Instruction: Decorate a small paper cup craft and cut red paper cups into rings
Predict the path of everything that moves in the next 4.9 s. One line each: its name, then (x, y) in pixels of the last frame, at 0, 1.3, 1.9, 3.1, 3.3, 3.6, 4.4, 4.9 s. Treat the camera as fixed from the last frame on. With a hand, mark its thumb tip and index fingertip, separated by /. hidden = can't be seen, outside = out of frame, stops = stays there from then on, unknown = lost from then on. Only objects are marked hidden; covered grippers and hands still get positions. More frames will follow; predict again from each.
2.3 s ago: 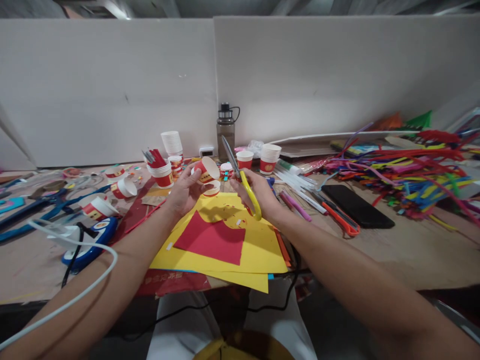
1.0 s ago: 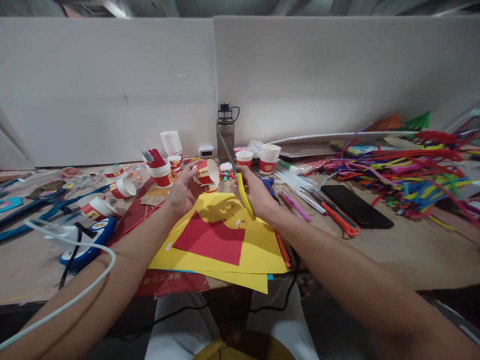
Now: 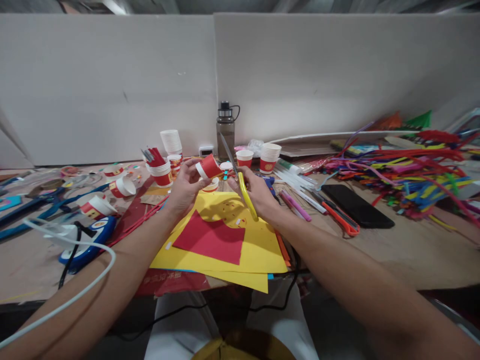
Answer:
red and white paper cup, trimmed: (208, 168) (195, 158) stops
yellow-handled scissors: (241, 177) (233, 185) (230, 191) stops
left hand: (213, 180)/(202, 161) (197, 165)/(189, 159) (194, 165)/(184, 154) (199, 166)/(193, 153) (199, 166)/(193, 152) (199, 166)/(191, 151) stops
right hand: (230, 182)/(229, 171) (224, 190)/(229, 187) (219, 196)/(224, 195) (221, 196)/(224, 197) (221, 196)/(224, 197) (221, 196)/(224, 197) (223, 196)/(224, 200) (227, 197)/(225, 200)

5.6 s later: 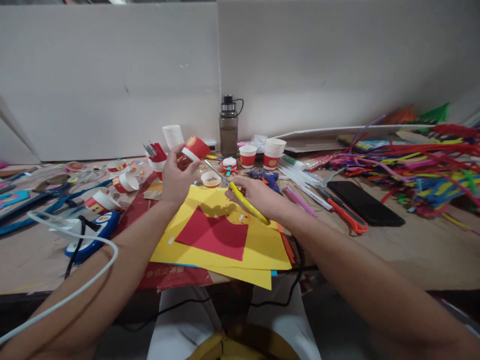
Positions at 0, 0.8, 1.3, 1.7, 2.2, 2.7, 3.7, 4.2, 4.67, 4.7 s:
red and white paper cup, trimmed: (196, 150) (202, 155) (207, 156) (209, 159) (210, 159) stops
left hand: (201, 161)/(188, 145) (202, 160)/(199, 153) (206, 162)/(205, 156) (208, 162)/(208, 157) (208, 163)/(209, 157) stops

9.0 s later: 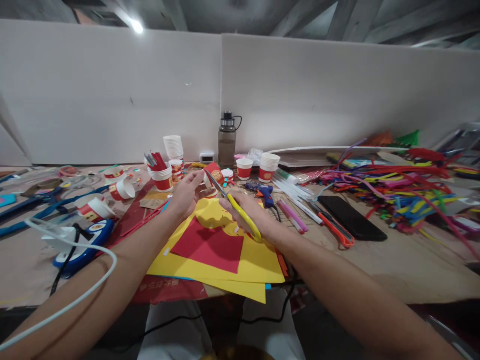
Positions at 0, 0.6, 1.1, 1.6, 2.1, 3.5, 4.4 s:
red and white paper cup, trimmed: (213, 176) (209, 176) (204, 172) stops
left hand: (204, 172)/(207, 174) (208, 177)/(206, 175) (206, 178)/(199, 173) (205, 177)/(198, 174) (205, 177)/(200, 173) (204, 178)/(199, 172) (202, 175)/(196, 172)
right hand: (220, 203)/(225, 208) (222, 213)/(221, 203) (220, 218)/(219, 201) (260, 182)/(257, 171) (281, 176)/(307, 143) (235, 187)/(232, 187) (224, 218)/(213, 197)

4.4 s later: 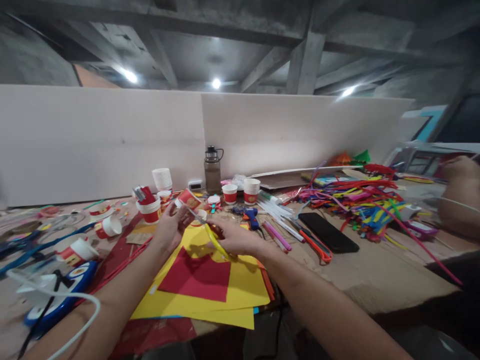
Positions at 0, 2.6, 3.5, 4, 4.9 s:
red and white paper cup, trimmed: (188, 202) (198, 204) stops
left hand: (188, 205)/(183, 202) (190, 203)/(190, 196) (187, 203)/(189, 204) stops

